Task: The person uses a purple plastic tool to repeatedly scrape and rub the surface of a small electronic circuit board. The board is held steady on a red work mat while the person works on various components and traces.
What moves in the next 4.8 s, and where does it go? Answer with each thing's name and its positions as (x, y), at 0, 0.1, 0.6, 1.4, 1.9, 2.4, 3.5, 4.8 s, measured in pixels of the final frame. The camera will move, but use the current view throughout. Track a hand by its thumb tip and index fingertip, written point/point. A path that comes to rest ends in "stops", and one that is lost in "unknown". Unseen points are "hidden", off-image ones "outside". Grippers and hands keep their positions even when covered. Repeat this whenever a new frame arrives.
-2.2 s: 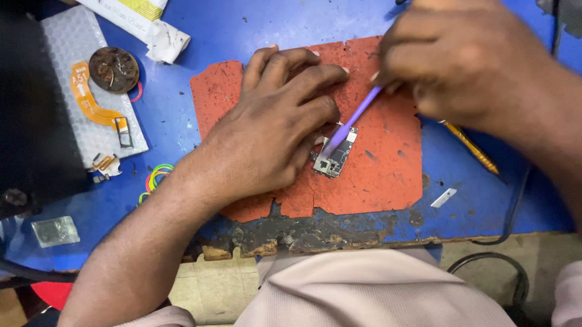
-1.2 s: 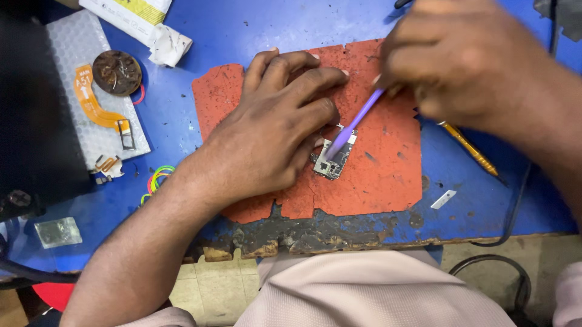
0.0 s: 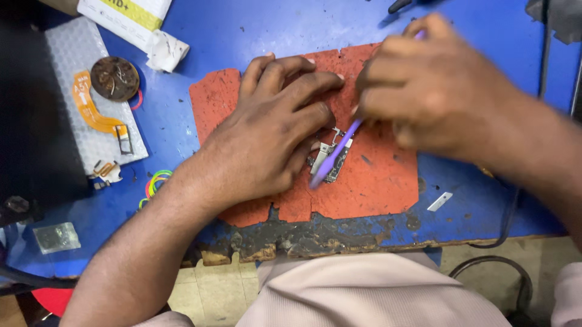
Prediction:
purple plastic toothbrush: (346, 140) (349, 131) (356, 117) (344, 142) (364, 103) (346, 139) (350, 134) (349, 134)
right hand: (398, 122)/(375, 111) (405, 112)/(384, 106) (407, 97)/(390, 87) (396, 126)/(377, 116) (412, 84)/(394, 79) (400, 123)/(377, 117) (403, 115)/(382, 110) (398, 123)/(377, 110)

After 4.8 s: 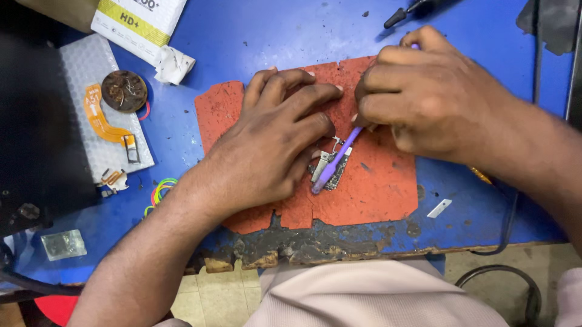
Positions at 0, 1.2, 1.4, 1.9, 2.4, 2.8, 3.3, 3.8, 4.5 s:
purple plastic toothbrush: (348, 143) (361, 123) (347, 150) (360, 124) (350, 147) (357, 135) (357, 132) (359, 130) (361, 122)
right hand: (396, 131)/(376, 119) (406, 100)/(394, 93) (397, 133)/(377, 125) (403, 103)/(390, 96) (399, 134)/(375, 125) (411, 122)/(388, 113) (414, 114)/(393, 106) (413, 118)/(388, 106) (406, 99)/(394, 94)

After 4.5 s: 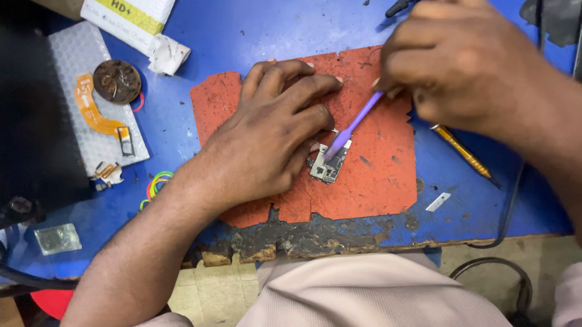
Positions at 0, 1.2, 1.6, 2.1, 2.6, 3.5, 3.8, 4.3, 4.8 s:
purple plastic toothbrush: (360, 115) (351, 136) (358, 120) (349, 134) (359, 119) (350, 146) (354, 125) (345, 131) (346, 124)
right hand: (405, 92)/(394, 86) (401, 120)/(382, 111) (417, 102)/(395, 92) (402, 120)/(381, 111) (411, 93)/(395, 85) (402, 130)/(381, 118) (410, 109)/(387, 97) (397, 113)/(378, 106) (395, 103)/(381, 94)

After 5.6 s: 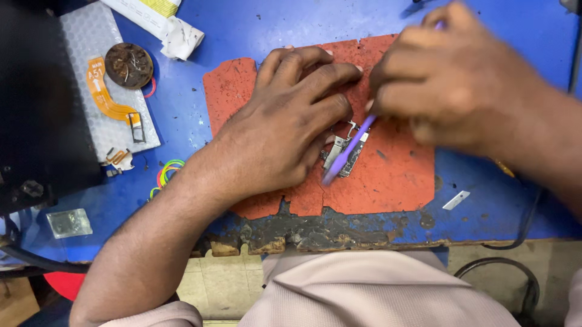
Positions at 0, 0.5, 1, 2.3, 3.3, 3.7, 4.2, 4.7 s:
purple plastic toothbrush: (358, 136) (373, 113) (361, 139) (373, 130) (375, 111) (363, 128) (369, 123) (378, 112)
right hand: (414, 119)/(396, 110) (421, 92)/(409, 87) (414, 126)/(387, 115) (432, 118)/(410, 105) (428, 82)/(415, 78) (424, 111)/(403, 99) (429, 109)/(406, 96) (429, 77)/(414, 75)

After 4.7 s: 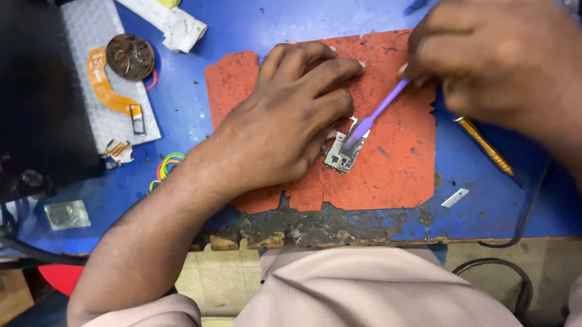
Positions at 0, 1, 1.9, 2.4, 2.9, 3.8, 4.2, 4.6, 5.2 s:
purple plastic toothbrush: (381, 107) (392, 105) (361, 133) (379, 101) (357, 135) (380, 101) (378, 108) (368, 121) (382, 100)
right hand: (433, 73)/(418, 71) (432, 71)/(413, 72) (420, 118)/(397, 106) (428, 70)/(413, 67) (413, 120)/(390, 108) (431, 78)/(420, 70) (436, 91)/(414, 79) (425, 110)/(407, 95) (431, 75)/(422, 71)

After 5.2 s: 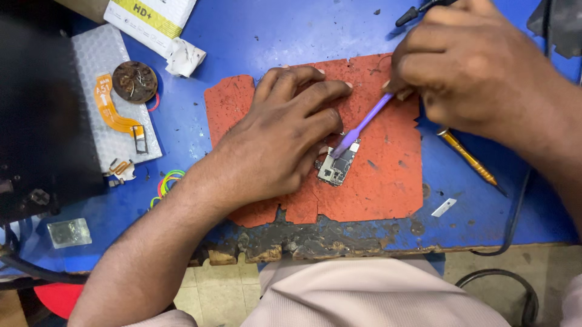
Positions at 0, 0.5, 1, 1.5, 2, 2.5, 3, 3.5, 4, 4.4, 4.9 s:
purple plastic toothbrush: (369, 117) (350, 147) (368, 121) (349, 153) (329, 139) (324, 129) (311, 136) (314, 131) (308, 130) (322, 154) (322, 156)
left hand: (321, 146)/(329, 132) (316, 146)/(331, 129) (321, 146)/(329, 130) (320, 147)/(332, 128) (349, 158)/(370, 119) (317, 124)/(311, 107) (288, 121)/(290, 121) (288, 122)/(300, 113) (287, 117)/(293, 112) (302, 144)/(317, 133) (310, 142)/(314, 141)
right hand: (412, 93)/(403, 91) (403, 135)/(382, 125) (412, 99)/(396, 90) (399, 145)/(381, 130) (368, 124)/(360, 125) (406, 54)/(396, 54) (381, 91)/(377, 83) (381, 99)/(373, 94) (381, 104)/(373, 91) (382, 116)/(376, 102) (375, 116)/(372, 105)

